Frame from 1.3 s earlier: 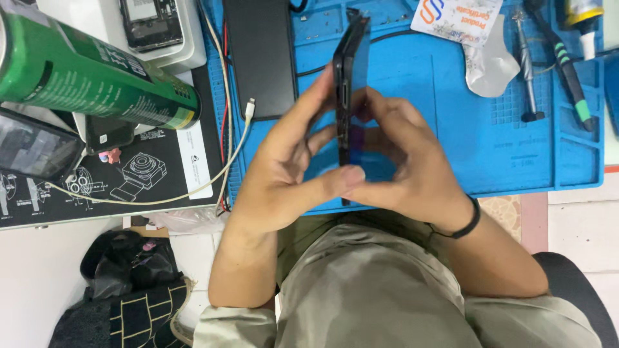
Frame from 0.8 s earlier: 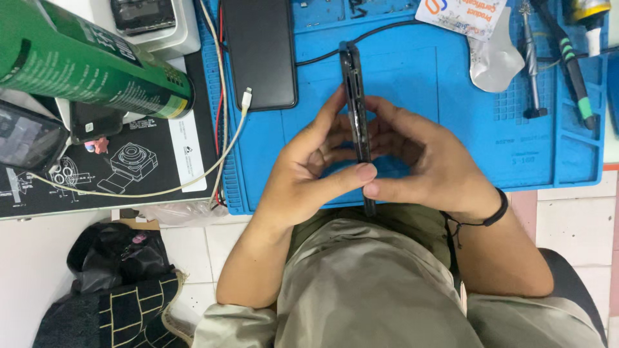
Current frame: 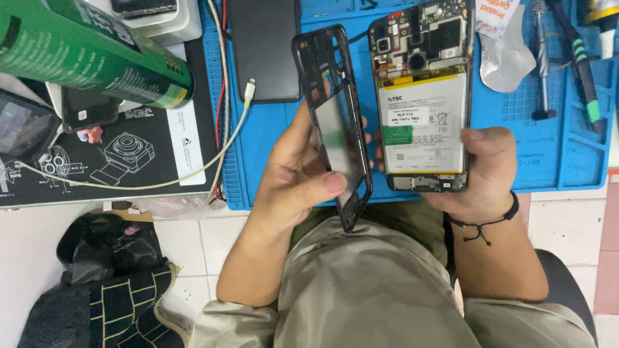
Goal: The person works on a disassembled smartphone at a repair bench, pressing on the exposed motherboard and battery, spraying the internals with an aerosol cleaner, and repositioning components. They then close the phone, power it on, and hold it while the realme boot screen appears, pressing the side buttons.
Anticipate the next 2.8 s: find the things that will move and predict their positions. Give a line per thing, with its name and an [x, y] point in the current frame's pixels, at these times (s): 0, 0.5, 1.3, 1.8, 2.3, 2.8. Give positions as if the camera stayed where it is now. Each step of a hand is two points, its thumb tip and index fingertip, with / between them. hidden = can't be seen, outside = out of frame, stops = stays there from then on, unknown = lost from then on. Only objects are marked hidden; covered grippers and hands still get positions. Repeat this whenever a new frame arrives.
smartphone body with screen and battery: [423, 97] [370, 128] [375, 155] [375, 162] [370, 129] [348, 134]
black plastic phone frame: [335, 126] [351, 133] [354, 158] [357, 163] [353, 126] hidden
left hand: [338, 184]/[329, 89] [374, 208]/[328, 105] [374, 234]/[349, 151] [372, 236]/[349, 167] [364, 215]/[352, 116] [349, 157]/[330, 97]
right hand: [478, 130]/[397, 107] [387, 201]/[386, 122] [380, 235]/[382, 150] [378, 238]/[385, 159] [351, 202]/[388, 127] [405, 142]/[419, 109]

